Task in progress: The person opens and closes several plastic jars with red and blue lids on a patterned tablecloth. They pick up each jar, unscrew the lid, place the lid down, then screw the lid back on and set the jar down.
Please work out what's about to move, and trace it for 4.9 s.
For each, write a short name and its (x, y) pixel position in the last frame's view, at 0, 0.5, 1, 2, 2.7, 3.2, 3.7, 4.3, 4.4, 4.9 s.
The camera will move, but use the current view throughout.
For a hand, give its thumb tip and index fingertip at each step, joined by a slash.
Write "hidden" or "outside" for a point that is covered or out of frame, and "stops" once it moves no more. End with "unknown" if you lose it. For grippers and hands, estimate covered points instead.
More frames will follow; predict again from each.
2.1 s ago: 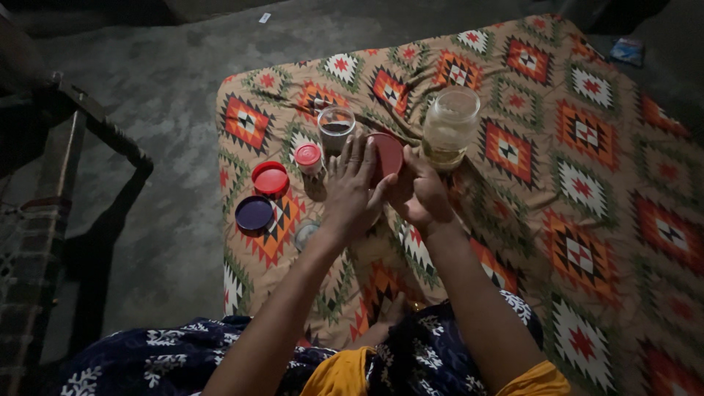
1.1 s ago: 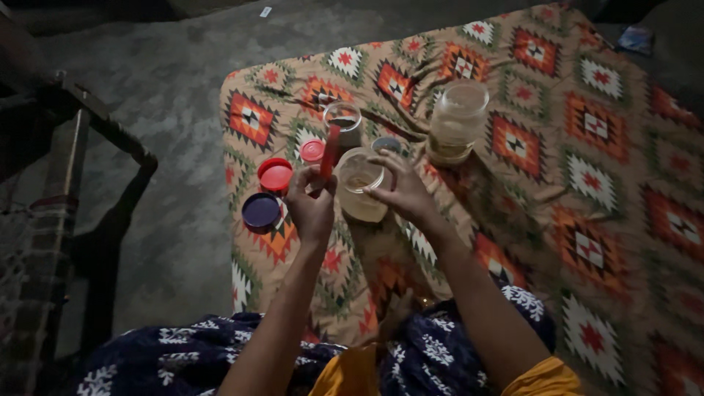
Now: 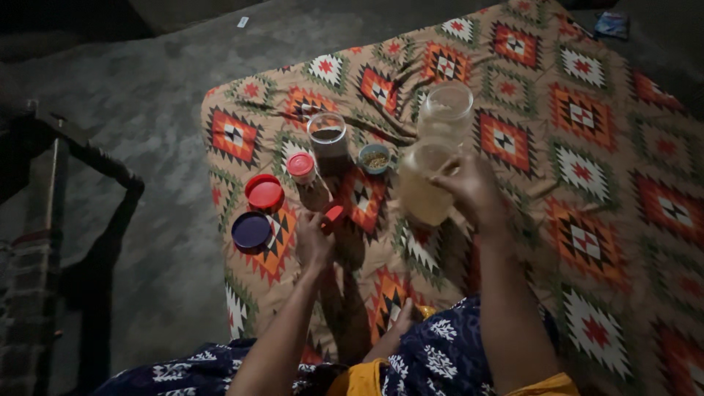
dark red lid: (331, 216) (348, 224) stops
large beige plastic jar: (428, 181) (469, 190) stops
small jar with red lid: (303, 171) (303, 171) (303, 171) (302, 165) (351, 162) (371, 183) (368, 176) (369, 177) (370, 182) (369, 184)
left hand: (328, 230)/(326, 222) (340, 240)/(339, 232) (314, 235)/(313, 219) (311, 177)/(295, 153) (364, 177)/(345, 139) (383, 197)/(364, 153) (366, 184)/(353, 130) (368, 189)/(351, 139) (368, 193)/(346, 131) (373, 193)/(331, 118)
right hand: (433, 182)/(443, 177) (467, 189)/(482, 180) (381, 201)/(395, 158) (332, 225)/(336, 191) (375, 158)/(359, 154) (385, 161)/(359, 159) (384, 166)/(360, 151) (352, 189)/(374, 146) (349, 203)/(367, 152) (347, 204)/(372, 148)

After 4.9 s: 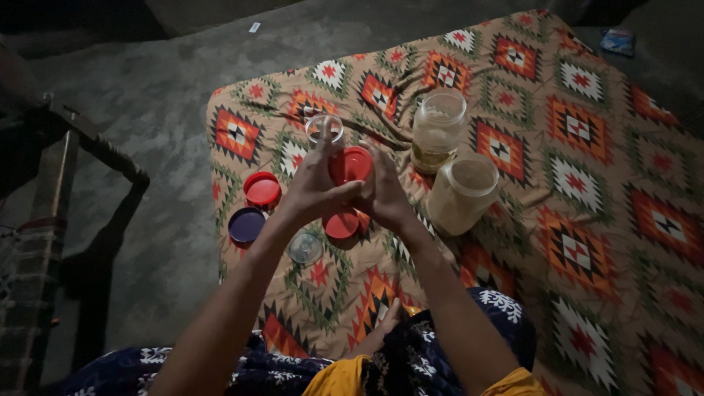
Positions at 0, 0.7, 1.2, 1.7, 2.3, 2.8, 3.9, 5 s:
left hand: (363, 184)/(325, 112) (362, 187)/(338, 120) (365, 191)/(352, 142) (364, 188)/(353, 146) (366, 189)/(359, 163) (371, 191)/(358, 162) (374, 178)/(349, 153) (368, 186)/(347, 163)
right hand: (340, 196)/(365, 143) (353, 193)/(365, 147) (345, 185)/(360, 146) (342, 196)/(362, 150) (347, 193)/(364, 154) (355, 186)/(366, 152) (349, 179)/(354, 158) (348, 202)/(360, 164)

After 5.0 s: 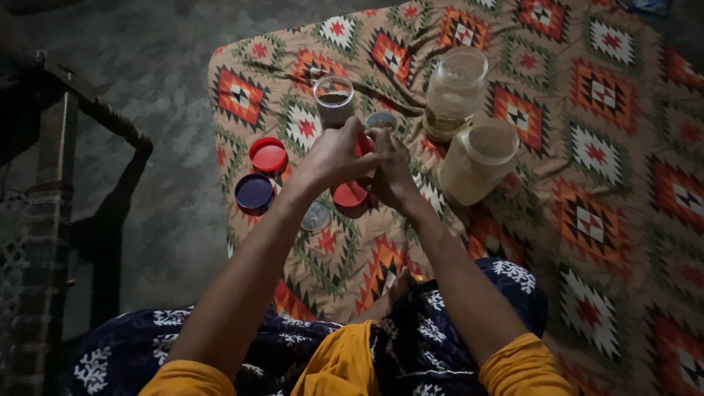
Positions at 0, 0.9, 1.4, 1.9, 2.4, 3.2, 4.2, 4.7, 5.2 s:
small jar with red lid: (362, 147) (370, 127) (382, 171) hidden hidden hidden (393, 181) (395, 161) (397, 138)
left hand: (379, 157)/(356, 132) (388, 122)/(365, 107) (398, 177)/(399, 146) (412, 159)/(410, 141) (417, 147)/(406, 136) (422, 168)/(418, 158) (408, 177)/(420, 160) (418, 157)/(419, 136) (400, 168)/(390, 101)
right hand: (356, 174)/(369, 134) (386, 139)/(372, 126) (386, 151)/(372, 140) (399, 147)/(386, 137) (371, 160)/(381, 137) (398, 143)/(386, 138) (376, 151)/(374, 145) (380, 156)/(389, 142) (376, 153)/(379, 133)

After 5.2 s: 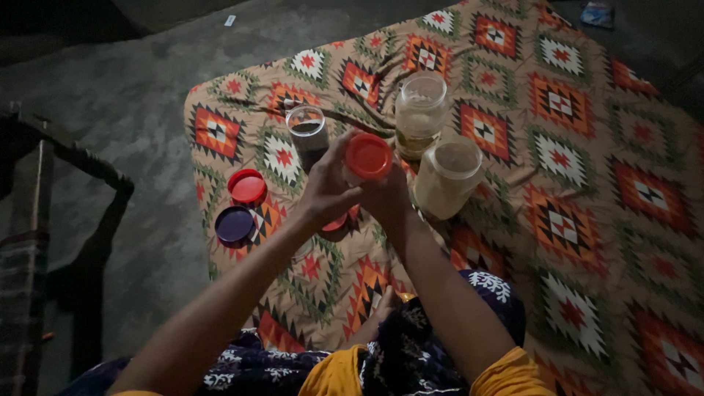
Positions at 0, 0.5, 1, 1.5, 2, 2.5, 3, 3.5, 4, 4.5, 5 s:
small jar with red lid: (366, 161) (336, 161) (332, 165) (337, 169) (338, 173) (333, 169) (332, 172) (327, 172) (328, 173) (334, 177) (336, 180)
left hand: (372, 189)/(356, 127) (353, 172)/(323, 138) (353, 182)/(320, 143) (356, 185)/(330, 154) (360, 189)/(327, 155) (347, 184)/(315, 150) (346, 193)/(316, 155) (351, 191)/(319, 152) (342, 188)/(314, 156) (341, 196)/(318, 159) (359, 202)/(322, 161)
right hand: (348, 176)/(349, 157) (338, 180)/(340, 142) (341, 184)/(333, 150) (335, 190)/(338, 158) (334, 201)/(344, 152) (327, 189)/(335, 151) (333, 192)/(332, 148) (340, 192)/(326, 155) (338, 191)/(331, 164) (336, 199)/(334, 141) (329, 211)/(334, 150)

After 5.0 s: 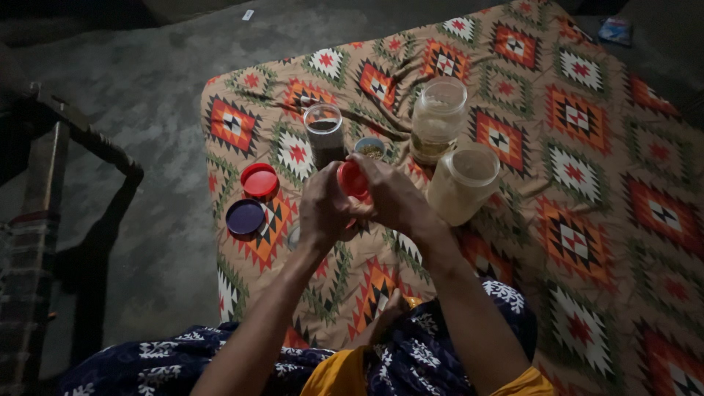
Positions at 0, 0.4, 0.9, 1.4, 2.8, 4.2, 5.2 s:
left hand: (374, 203)/(340, 161) (351, 209)/(335, 160) (364, 204)/(336, 165) (365, 204)/(337, 169) (363, 203)/(334, 165) (361, 201)/(328, 162) (363, 198)/(333, 160)
right hand: (344, 210)/(353, 150) (349, 204)/(348, 150) (353, 200)/(345, 159) (354, 199)/(349, 165) (353, 199)/(344, 174) (353, 194)/(348, 183) (355, 198)/(353, 179)

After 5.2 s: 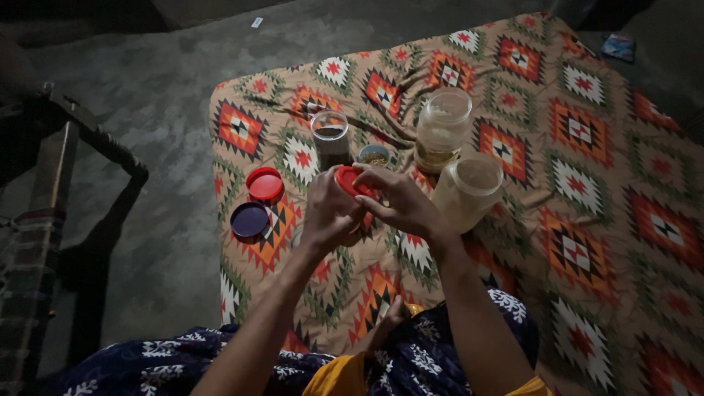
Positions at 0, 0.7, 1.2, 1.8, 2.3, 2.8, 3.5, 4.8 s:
small jar with red lid: (352, 185) (359, 186) (358, 188) (353, 191) (349, 196) (344, 180) (364, 173) (371, 181)
left hand: (367, 203)/(339, 165) (366, 214)/(345, 167) (363, 200)/(347, 170) (372, 207)/(347, 169) (368, 213)/(344, 174) (370, 194)/(337, 160) (372, 191)/(356, 150) (382, 177)/(360, 165)
right hand: (359, 203)/(358, 183) (358, 204)/(361, 168) (354, 206)/(356, 168) (352, 214)/(353, 162) (352, 195)/(347, 172) (364, 174)/(358, 159) (383, 163)/(352, 162) (345, 200)/(361, 167)

